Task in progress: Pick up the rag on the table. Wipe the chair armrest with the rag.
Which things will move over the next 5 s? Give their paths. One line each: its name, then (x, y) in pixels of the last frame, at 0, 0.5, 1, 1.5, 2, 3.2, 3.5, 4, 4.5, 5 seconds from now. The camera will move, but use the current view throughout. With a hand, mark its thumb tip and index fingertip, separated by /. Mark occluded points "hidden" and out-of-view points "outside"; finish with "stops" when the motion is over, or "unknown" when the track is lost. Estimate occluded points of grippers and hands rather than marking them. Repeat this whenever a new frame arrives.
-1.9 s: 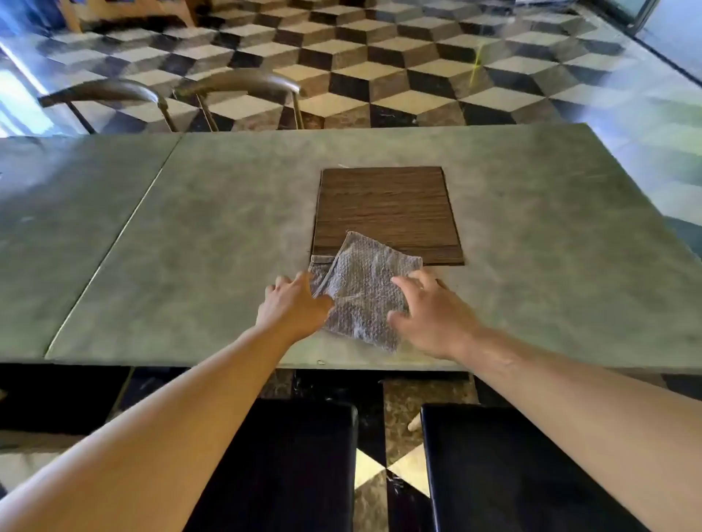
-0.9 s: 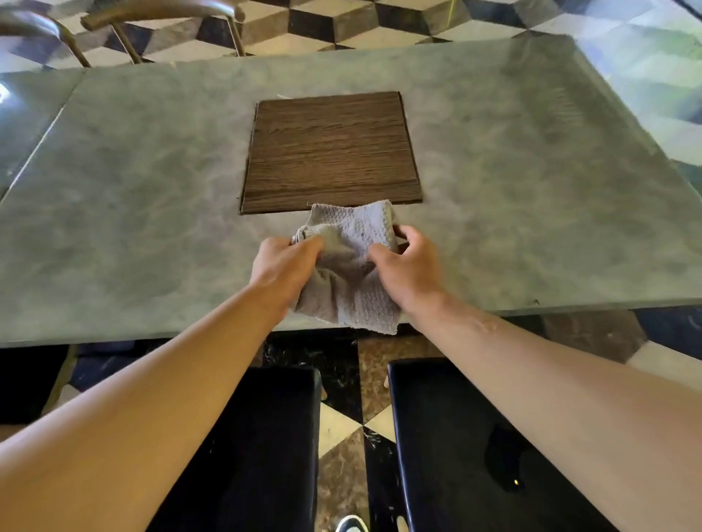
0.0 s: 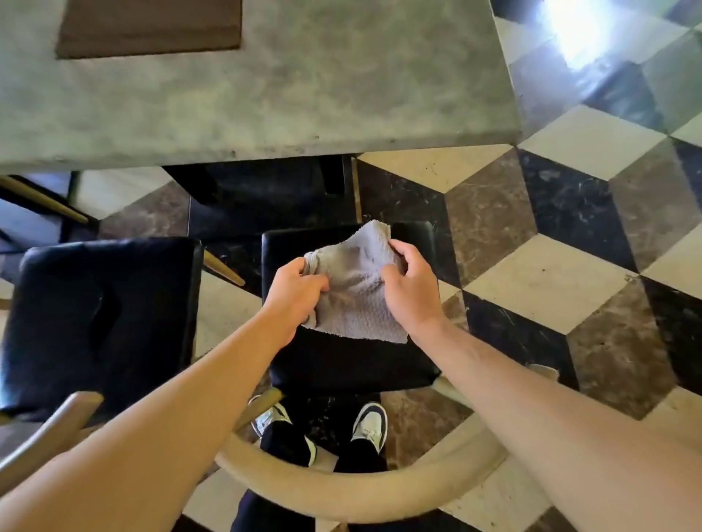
gray cloth rag: (355, 285) (509, 372) (515, 396) (506, 399) (430, 448) (476, 423) (417, 461) (474, 420) (463, 425) (366, 500)
left hand: (323, 285)/(319, 281) (487, 405)/(478, 394) (501, 493)/(458, 452) (367, 506)/(358, 466) (357, 524)/(345, 487) (346, 508)/(353, 483) (341, 502)/(328, 503) (347, 502)/(341, 487) (351, 498)/(343, 480) (298, 510)/(282, 453)
right hand: (386, 263)/(386, 237) (556, 342)/(541, 307) (495, 380)/(529, 337) (504, 385)/(582, 372) (435, 447)/(516, 443) (476, 418)/(553, 402) (420, 455)/(498, 448) (489, 415)/(563, 408) (476, 411)/(482, 384) (379, 493)/(378, 447)

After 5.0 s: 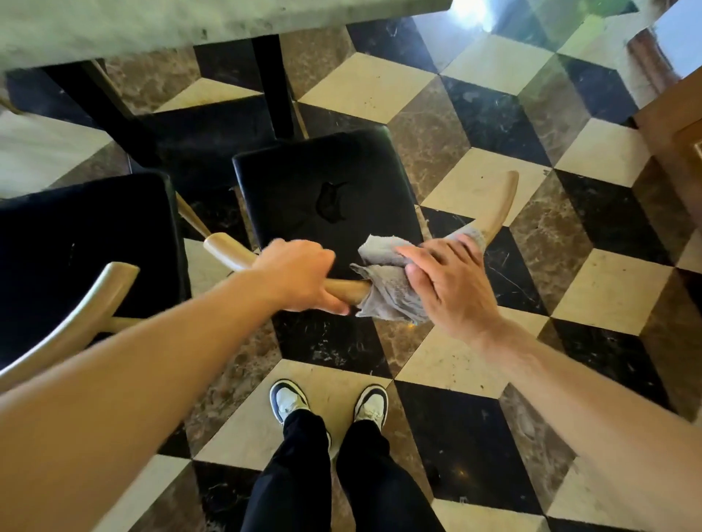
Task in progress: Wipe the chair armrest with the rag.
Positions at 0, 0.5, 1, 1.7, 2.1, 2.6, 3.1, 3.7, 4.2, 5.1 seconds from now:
gray cloth rag: (404, 276) (383, 287) (280, 286) (351, 293) (262, 286) (217, 263) (345, 285) (223, 257) (276, 266) (285, 286)
left hand: (350, 308)/(323, 278) (232, 268)/(233, 253) (229, 266)/(236, 252) (228, 272)/(237, 239) (239, 221)/(227, 208) (149, 211)/(180, 215) (177, 220)/(204, 240) (178, 222)/(208, 255) (232, 198)/(239, 218) (203, 207)/(220, 223)
right hand: (414, 260)/(403, 244) (364, 313)/(358, 256) (263, 284)/(273, 242) (335, 313)/(342, 262) (242, 277)/(265, 256) (206, 263)/(178, 235) (334, 304)/(340, 261) (188, 233)/(205, 236) (261, 267)/(263, 280) (254, 281)/(258, 293)

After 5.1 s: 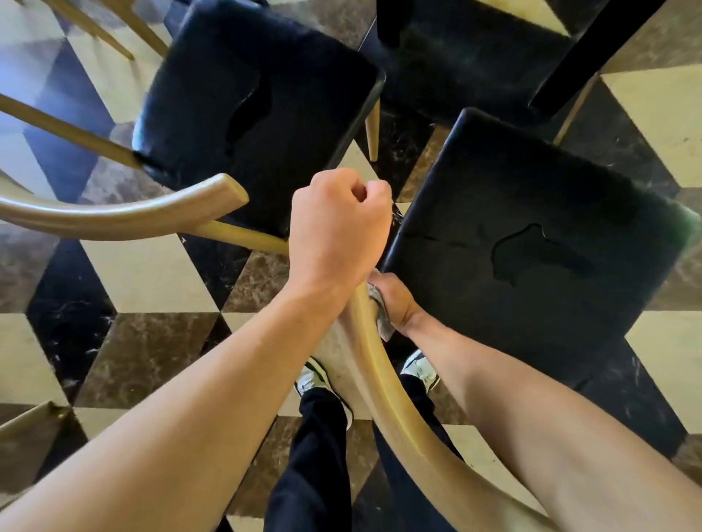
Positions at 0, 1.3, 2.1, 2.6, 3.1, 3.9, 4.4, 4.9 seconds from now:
gray cloth rag: (380, 309) (423, 349) outside (623, 490) (680, 514) (602, 455) (694, 436) outside
left hand: (369, 182)/(368, 221) (392, 195)/(378, 233) (449, 254)/(431, 295) (603, 362)/(580, 373) (550, 363)/(534, 372) (546, 366)/(534, 381) (546, 351)/(534, 361) (567, 263)/(551, 264)
right hand: (357, 275)/(349, 291) (424, 350)/(403, 361) outside/(645, 508) (615, 492)/(557, 435) (693, 528)/(621, 505) (584, 455)/(589, 455) (670, 402)/(659, 413) outside

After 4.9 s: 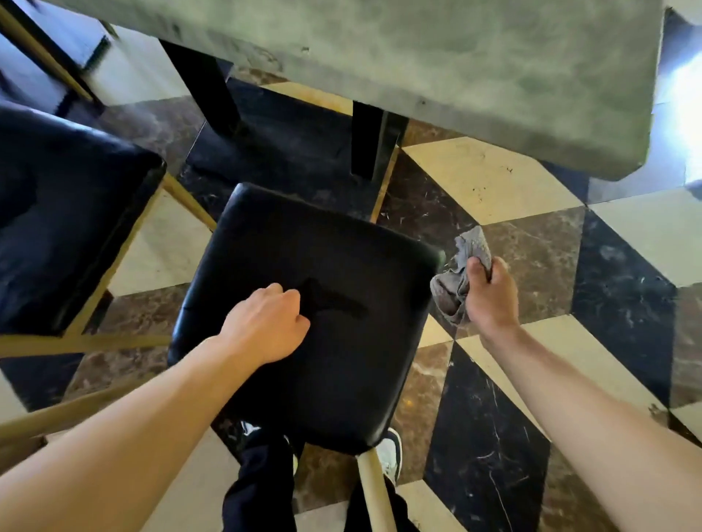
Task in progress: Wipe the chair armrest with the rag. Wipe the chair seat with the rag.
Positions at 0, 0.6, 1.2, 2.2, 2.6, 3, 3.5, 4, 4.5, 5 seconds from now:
gray cloth rag: (458, 280) (412, 245) (234, 227) (314, 288) (375, 236) (321, 317) (375, 300) (405, 291) (349, 359) (411, 252)
left hand: (302, 312)/(293, 316) (221, 226)/(217, 229) (149, 208)/(161, 217) (200, 213)/(212, 221) (240, 219)/(251, 230) (263, 229)/(273, 241) (298, 239)/(308, 253) (280, 247)/(288, 259) (291, 262)/(297, 275) (300, 258)/(305, 268)
right hand: (474, 257)/(468, 270) (379, 225)/(393, 220) (210, 258)/(202, 240) (297, 322)/(286, 290) (347, 243)/(353, 217) (300, 358)/(286, 333) (373, 337)/(354, 306) (388, 325)/(382, 300) (351, 393)/(330, 372) (407, 234)/(412, 227)

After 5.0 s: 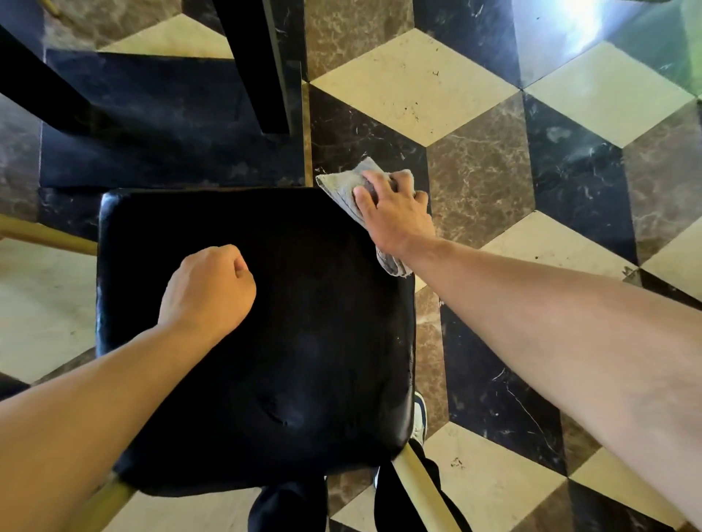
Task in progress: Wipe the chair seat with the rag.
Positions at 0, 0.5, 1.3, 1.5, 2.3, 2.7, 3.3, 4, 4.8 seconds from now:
gray cloth rag: (371, 208) (360, 202) (151, 204) (144, 205) (135, 361) (220, 448) (321, 438) (339, 258) (387, 214)
left hand: (235, 269)/(247, 280) (119, 277)/(110, 271) (24, 298)/(32, 306) (22, 302)/(31, 308) outside/(7, 346) (50, 386)/(58, 398) (56, 374)/(54, 397) (252, 344)/(251, 354) (296, 337)/(296, 346)
right hand: (360, 188)/(362, 176) (325, 189)/(330, 179) (127, 228)/(128, 191) (107, 228)/(108, 190) (93, 415)/(98, 380) (244, 477)/(196, 490) (346, 469)/(316, 487) (319, 287)/(299, 252) (385, 193)/(393, 168)

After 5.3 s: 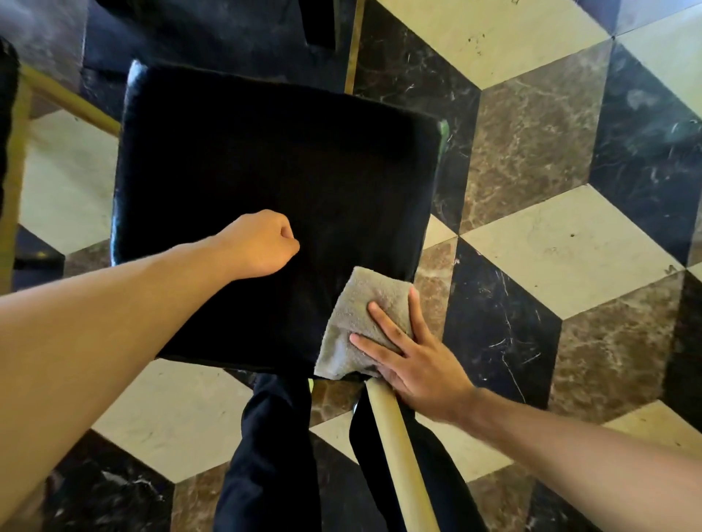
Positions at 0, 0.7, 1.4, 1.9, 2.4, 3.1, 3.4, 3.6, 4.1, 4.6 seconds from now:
gray cloth rag: (371, 324) (320, 334) (184, 164) (160, 198) (138, 211) (175, 95) (325, 124) (377, 144) (415, 226) (356, 318)
left hand: (295, 241)/(293, 248) (209, 213)/(213, 225) (59, 135)/(76, 150) (70, 194)/(89, 203) outside (30, 111)/(52, 122) (122, 115)/(136, 133) (204, 139)/(213, 163) (282, 221)/(280, 213) (208, 230)/(208, 239)
right hand: (374, 364)/(357, 330) (330, 375)/(295, 367) (156, 198)/(140, 160) (152, 221)/(120, 193) (88, 255)/(130, 250) (138, 90)/(157, 69) (295, 72)/(320, 93) (356, 104)/(376, 104) (432, 214)/(465, 223) (321, 328)/(364, 298)

